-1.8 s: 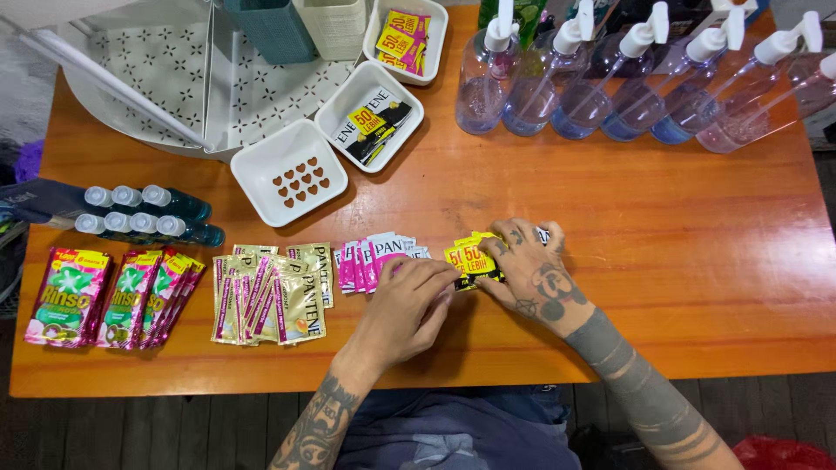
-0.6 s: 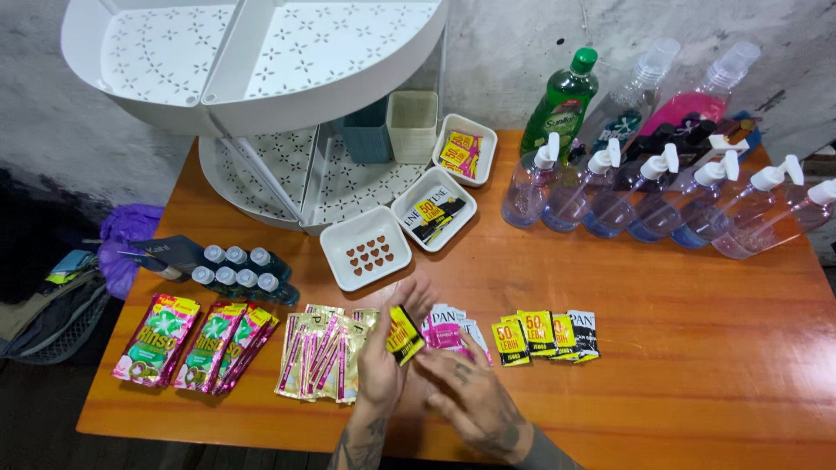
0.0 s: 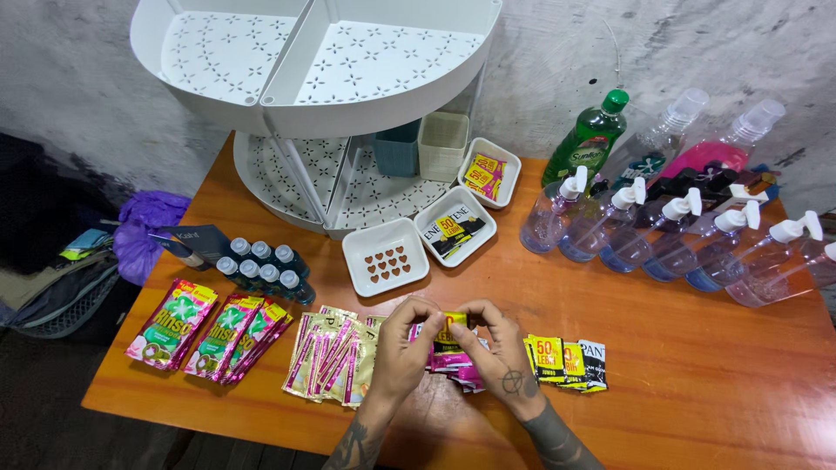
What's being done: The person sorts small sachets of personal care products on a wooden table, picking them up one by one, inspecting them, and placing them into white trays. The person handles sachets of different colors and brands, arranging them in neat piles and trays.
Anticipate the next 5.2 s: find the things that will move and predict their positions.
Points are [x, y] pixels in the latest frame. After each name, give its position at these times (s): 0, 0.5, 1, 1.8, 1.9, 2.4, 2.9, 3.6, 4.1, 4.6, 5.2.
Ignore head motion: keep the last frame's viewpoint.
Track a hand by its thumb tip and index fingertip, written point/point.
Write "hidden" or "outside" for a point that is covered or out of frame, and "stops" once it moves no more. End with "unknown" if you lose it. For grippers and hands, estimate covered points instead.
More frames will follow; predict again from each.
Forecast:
yellow and black sachet: [451, 334] [445, 298] [468, 315] [474, 327] [475, 327] [476, 358] [473, 350] [508, 295] [463, 231] [435, 237] [440, 238]
left hand: [439, 317]/[438, 323] [440, 310]/[443, 315] [457, 340]/[460, 341] [469, 341]/[470, 347] [469, 343]/[473, 347] [474, 333]/[460, 350] [466, 329]/[460, 342] [426, 332]/[430, 334] [420, 334]/[421, 327] [413, 326]/[414, 322] [400, 312]/[402, 310]
right hand: [458, 326]/[463, 327] [475, 298]/[472, 289] [478, 336]/[474, 343] [479, 344]/[476, 351] [479, 348]/[475, 354] [486, 341]/[487, 346] [488, 337]/[480, 337] [523, 291]/[515, 276] [472, 228]/[476, 216] [445, 239]/[446, 225] [448, 264]/[444, 218]

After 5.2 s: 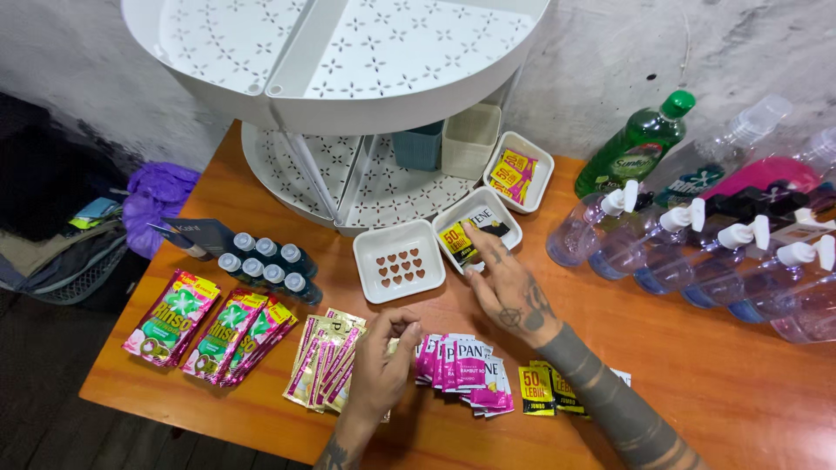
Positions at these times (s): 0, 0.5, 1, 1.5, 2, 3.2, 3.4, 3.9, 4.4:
yellow and black sachet: [537, 389] [537, 389] [537, 389] [537, 389] [534, 369] [455, 360] [499, 399] [494, 397] [531, 375]
left hand: [415, 325]/[417, 320] [412, 333]/[412, 318] [450, 354]/[451, 335] [523, 394]/[523, 378] [512, 378]/[514, 363] [440, 333]/[466, 307] [493, 372]/[512, 339] [494, 372]/[500, 372] [505, 393]/[508, 382]
right hand: [470, 273]/[469, 222] [487, 321]/[534, 249] [550, 335]/[601, 278] [666, 371]/[668, 354] [528, 386]/[538, 344] [487, 427]/[487, 382] [505, 377]/[505, 372] [518, 387]/[513, 383] [548, 376]/[537, 377]

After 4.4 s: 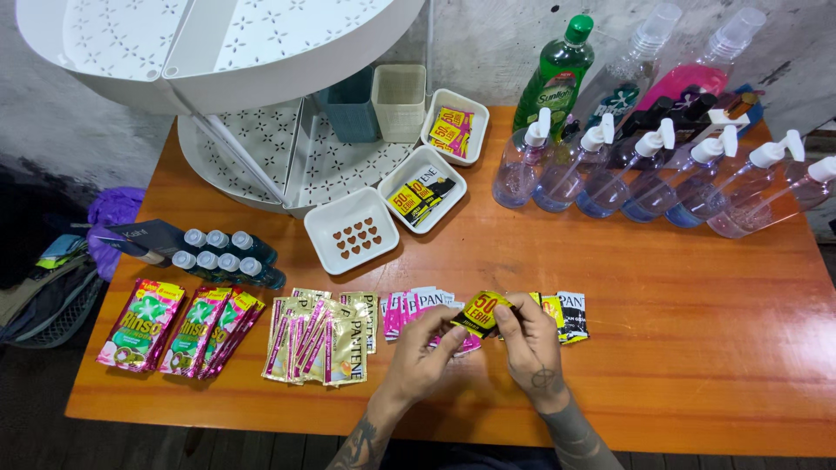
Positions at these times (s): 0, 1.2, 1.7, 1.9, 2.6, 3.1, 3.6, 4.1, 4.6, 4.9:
yellow and black sachet: [482, 313] [459, 316] [473, 326] [505, 262] [417, 189] [426, 186] stops
yellow and black sachet: [523, 308] [523, 308] [523, 308] [523, 308] [523, 308] [523, 308] [523, 308] [513, 306] [477, 330] [465, 326]
left hand: [459, 334]/[463, 325] [452, 297]/[453, 304] [463, 310]/[450, 320] [417, 293]/[416, 301] [405, 313]/[404, 316] [425, 311]/[423, 311] [470, 333]/[467, 332] [485, 319]/[480, 310] [453, 305]/[452, 305] [449, 306]/[449, 307]
right hand: [497, 311]/[489, 315] [479, 329]/[479, 336] [484, 310]/[485, 312] [516, 247]/[514, 251] [414, 180]/[418, 166] [491, 200]/[493, 190] [509, 317]/[516, 280] [524, 302]/[528, 292] [471, 321]/[472, 316] [463, 322]/[465, 314]

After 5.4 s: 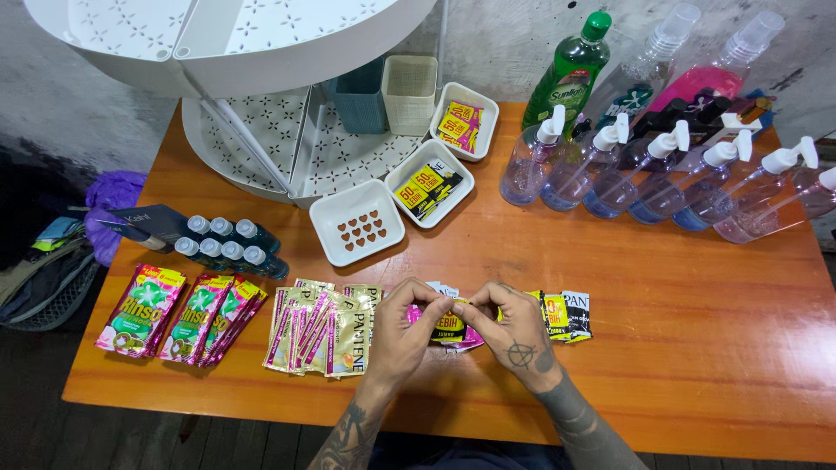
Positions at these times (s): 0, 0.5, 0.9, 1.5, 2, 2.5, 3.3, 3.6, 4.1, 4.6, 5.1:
yellow and black sachet: [449, 324] [469, 304] [462, 296] [445, 287] [335, 231] [364, 210] [387, 186] [406, 194] [414, 216] [413, 218] [449, 270]
left hand: [446, 301]/[442, 305] [449, 312]/[456, 313] [446, 308]/[450, 309] [438, 306]/[440, 304] [337, 258]/[339, 245] [362, 234]/[367, 234] [385, 211]/[388, 209] [402, 217]/[402, 219] [409, 233]/[409, 236] [408, 237]/[412, 238] [432, 282]/[439, 278]
right hand: [459, 309]/[471, 312] [485, 300]/[483, 294] [475, 318]/[462, 326] [480, 303]/[476, 281] [467, 268]/[496, 189] [464, 248]/[507, 161] [428, 275]/[469, 173] [442, 249]/[477, 145] [554, 151]/[546, 69] [462, 193]/[450, 180] [462, 282]/[438, 283]

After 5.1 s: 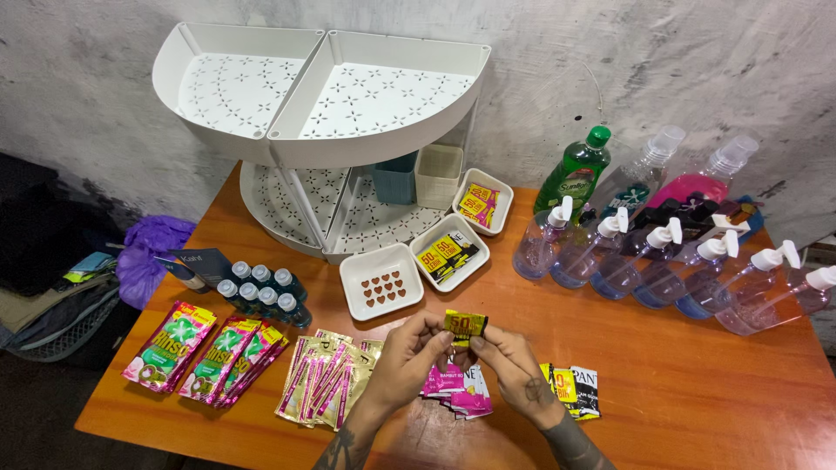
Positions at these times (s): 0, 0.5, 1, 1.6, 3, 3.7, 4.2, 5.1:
yellow and black sachet: [464, 328] [471, 385] [469, 369] [476, 242] [466, 243] stops
yellow and black sachet: [524, 382] [524, 382] [524, 382] [524, 382] [524, 382] [511, 385] [488, 386] [478, 345]
left hand: [448, 337]/[454, 335] [470, 362]/[464, 364] [462, 346]/[460, 349] [456, 274]/[450, 249] [472, 334]/[477, 307] [497, 386]/[493, 362] [483, 362]/[475, 369] [462, 359]/[462, 378]
right hand: [475, 340]/[452, 340] [483, 370]/[482, 370] [488, 363]/[482, 360] [482, 237]/[484, 225] [524, 321]/[519, 303] [509, 392]/[510, 378] [491, 376]/[499, 382] [490, 364]/[473, 371]

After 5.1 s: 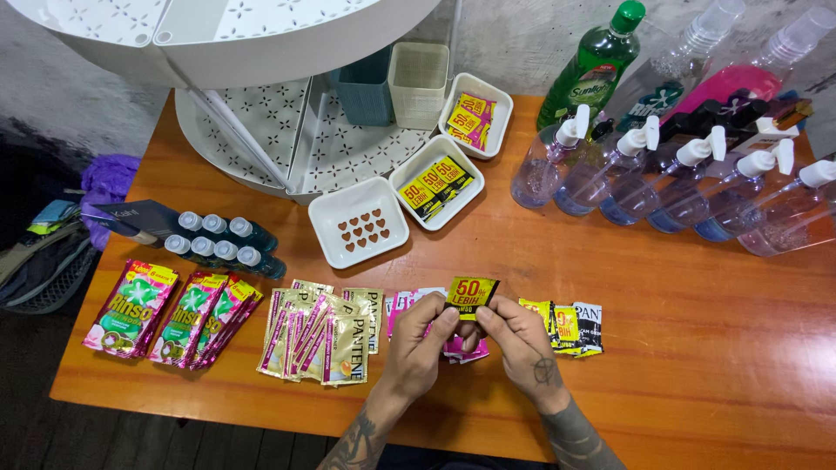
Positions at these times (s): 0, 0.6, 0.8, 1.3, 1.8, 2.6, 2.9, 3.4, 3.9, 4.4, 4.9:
yellow and black sachet: [470, 296] [464, 328] [464, 305] [468, 317] [427, 309] [428, 311] [442, 340] [410, 323] [417, 317] [462, 332] [400, 300]
left hand: [452, 313]/[453, 333] [455, 304]/[439, 319] [463, 314]/[468, 309] [458, 303]/[459, 317] [406, 285]/[429, 269] [424, 315]/[411, 278] [429, 305]/[450, 276] [382, 291]/[409, 254] [391, 286]/[399, 240] [461, 321]/[483, 288] [397, 281]/[416, 262]
right hand: [484, 314]/[466, 320] [471, 305]/[477, 313] [476, 288]/[475, 304] [473, 334]/[467, 326] [434, 393]/[425, 364] [446, 341]/[439, 312] [459, 339]/[482, 308] [416, 416]/[414, 355] [418, 401]/[417, 337] [467, 336]/[472, 298] [438, 374]/[430, 330]

